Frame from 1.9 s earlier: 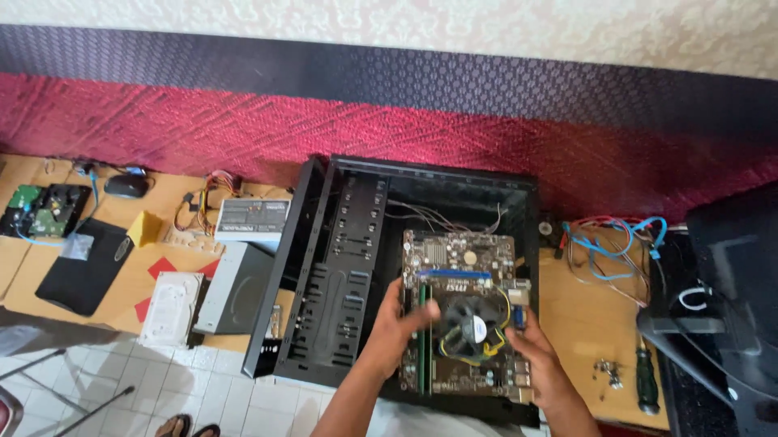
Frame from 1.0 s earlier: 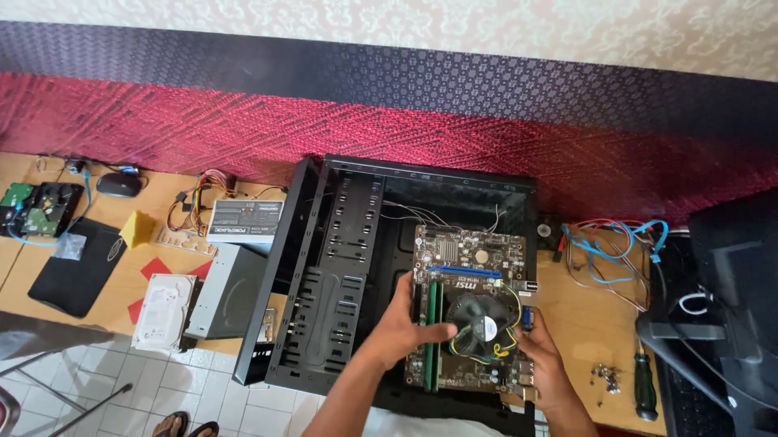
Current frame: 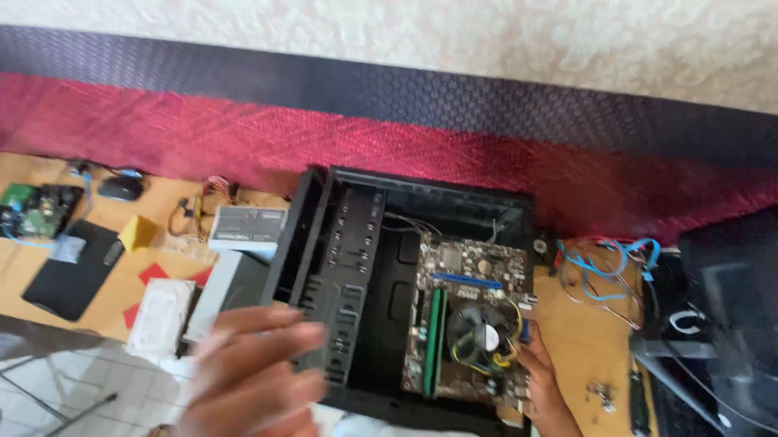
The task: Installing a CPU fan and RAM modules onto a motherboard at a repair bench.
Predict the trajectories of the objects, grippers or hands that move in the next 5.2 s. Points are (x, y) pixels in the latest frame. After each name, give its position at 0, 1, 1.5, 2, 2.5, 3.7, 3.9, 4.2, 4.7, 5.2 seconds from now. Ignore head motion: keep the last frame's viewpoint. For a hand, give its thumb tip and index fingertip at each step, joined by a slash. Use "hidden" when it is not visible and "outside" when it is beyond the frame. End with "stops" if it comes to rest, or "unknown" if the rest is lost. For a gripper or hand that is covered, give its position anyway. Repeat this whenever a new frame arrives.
MSI motherboard with CPU fan and RAM: (469, 319) (472, 328) (469, 328) (468, 329) (466, 327) (466, 333) (469, 330) (471, 330) (478, 326) (487, 314)
left hand: (326, 407)/(317, 360) (454, 351)/(464, 321) (462, 379)/(447, 327) (467, 385)/(463, 307) unknown
right hand: (512, 341)/(509, 315) (521, 345)/(511, 328) (521, 347)/(511, 330) (519, 348)/(511, 326) (512, 357)/(516, 324) (509, 368)/(515, 322) (507, 368)/(518, 329) (506, 360)/(510, 326) (512, 364)/(534, 320) (527, 362)/(544, 307)

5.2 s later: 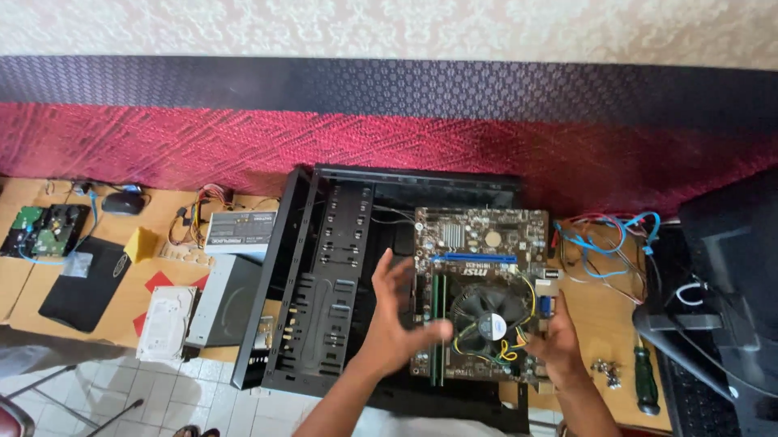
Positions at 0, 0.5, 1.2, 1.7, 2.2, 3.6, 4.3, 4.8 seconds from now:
MSI motherboard with CPU fan and RAM: (481, 294) (465, 315) (460, 310) (461, 306) (462, 306) (462, 308) (469, 309) (469, 309)
left hand: (444, 341)/(405, 256) (444, 331)/(392, 292) (431, 316)/(394, 290) (435, 315)/(397, 285) (431, 321)/(400, 286) (438, 306)/(396, 286) (449, 318)/(402, 288) (452, 325)/(403, 290)
right hand: (522, 339)/(539, 284) (514, 359)/(528, 289) (503, 365)/(514, 293) (499, 363)/(510, 293) (501, 360)/(512, 295) (499, 366)/(509, 299) (504, 370)/(517, 303) (505, 369)/(516, 301)

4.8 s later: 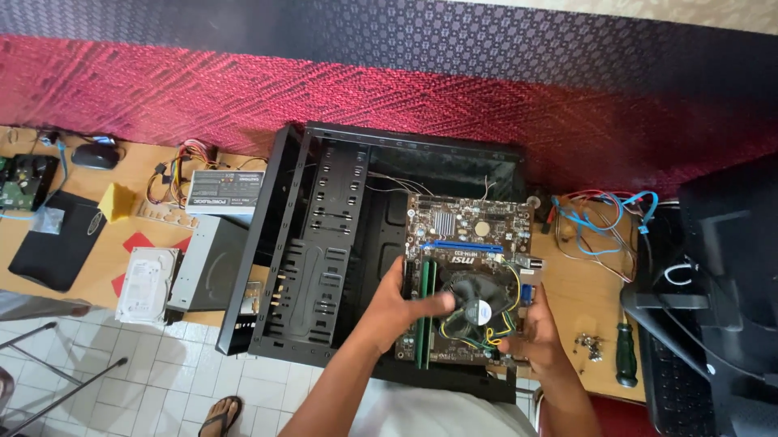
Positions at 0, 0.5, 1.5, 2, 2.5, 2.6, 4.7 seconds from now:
MSI motherboard with CPU fan and RAM: (466, 282) (463, 285) (452, 285) (455, 284) (450, 287) (450, 288) (526, 362)
left hand: (449, 297)/(398, 260) (451, 295)/(399, 262) (433, 288)/(392, 262) (435, 297)/(395, 260) (423, 285)/(389, 264) (425, 289)/(389, 262) (469, 387)/(436, 335)
right hand: (498, 341)/(512, 275) (496, 338)/(511, 273) (483, 336)/(501, 273) (486, 339)/(503, 272) (493, 330)/(510, 272) (498, 323)/(514, 273) outside/(580, 434)

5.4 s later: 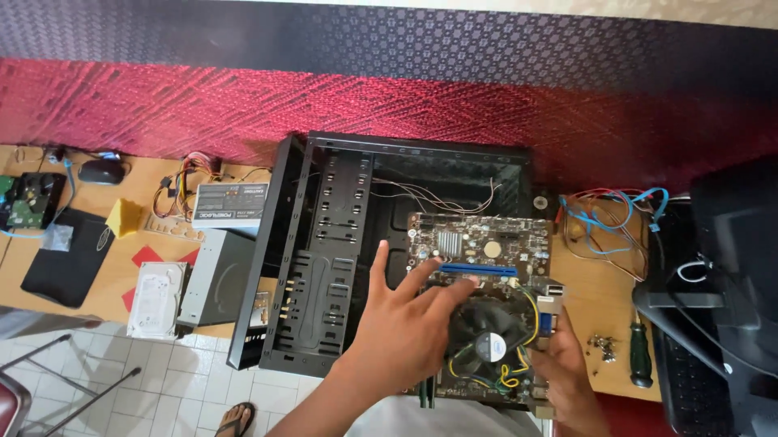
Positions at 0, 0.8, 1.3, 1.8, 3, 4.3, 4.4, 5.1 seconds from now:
MSI motherboard with CPU fan and RAM: (478, 308) (453, 321) (449, 310) (444, 299) (436, 295) (441, 306) (444, 310) (477, 351)
left hand: (437, 319)/(469, 285) (409, 310)/(444, 273) (436, 310)/(452, 279) (409, 303)/(408, 305) (414, 294)/(383, 287) (421, 328)/(379, 296) (424, 341)/(376, 306) (446, 388)/(382, 340)
right hand: (525, 348)/(536, 292) (502, 344)/(526, 311) unknown

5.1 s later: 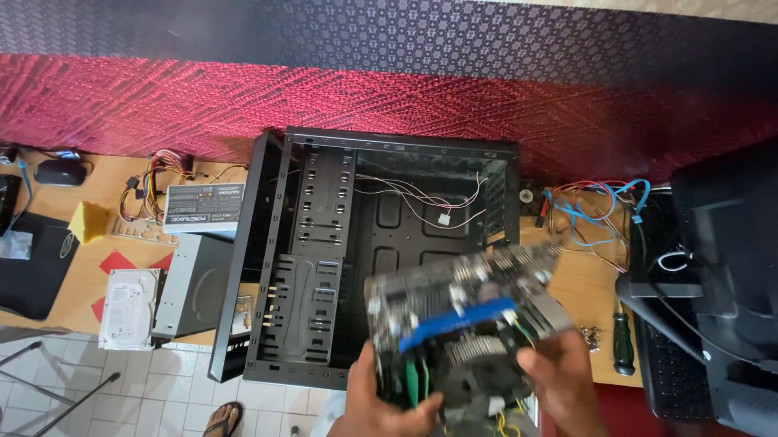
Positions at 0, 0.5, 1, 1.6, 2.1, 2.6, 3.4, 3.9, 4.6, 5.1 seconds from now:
MSI motherboard with CPU fan and RAM: (467, 350) (432, 303) (428, 301) (430, 294) (432, 292) (430, 295) (435, 299) (427, 303) (444, 289) (443, 290)
left hand: (437, 390)/(370, 342) (412, 310)/(371, 293) (399, 324)/(373, 293) (417, 324)/(383, 270) (411, 316)/(388, 273) (407, 327)/(365, 290) (411, 306)/(365, 281) (402, 310)/(360, 283) (364, 294)/(385, 282) (385, 312)/(382, 296)
right hand: (521, 352)/(530, 343) (487, 334)/(480, 284) (475, 326)/(467, 287) (468, 341)/(471, 279) (468, 348)/(477, 285) (473, 349)/(492, 287) (470, 354)/(478, 285) (465, 354)/(473, 284) (478, 343)/(482, 287) (479, 344)/(483, 289)

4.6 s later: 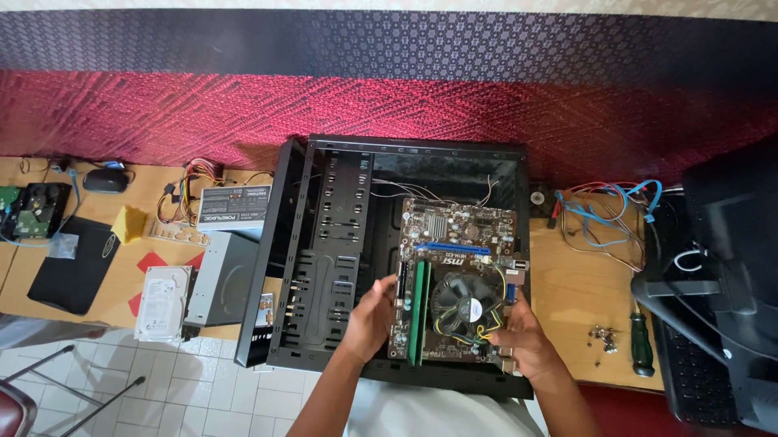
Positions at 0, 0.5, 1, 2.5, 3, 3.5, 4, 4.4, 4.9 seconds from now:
MSI motherboard with CPU fan and RAM: (456, 283) (455, 284) (468, 294) (467, 284) (449, 290) (455, 308) (447, 293) (443, 296) (446, 288)
left hand: (378, 286)/(398, 276) (398, 303)/(396, 288) (413, 301)/(413, 310) (415, 288)/(416, 273) (427, 313)/(419, 291) (429, 331)/(419, 304) (427, 307)/(408, 282) (420, 306)/(415, 292) (422, 298)/(393, 281)
right hand: (489, 334)/(493, 282) (490, 336)/(495, 284) (527, 334)/(514, 302) (509, 341)/(509, 290) (482, 346)/(502, 282) (493, 349)/(495, 340) (487, 328)/(491, 289) (483, 313)/(479, 287) (488, 314)/(491, 286)

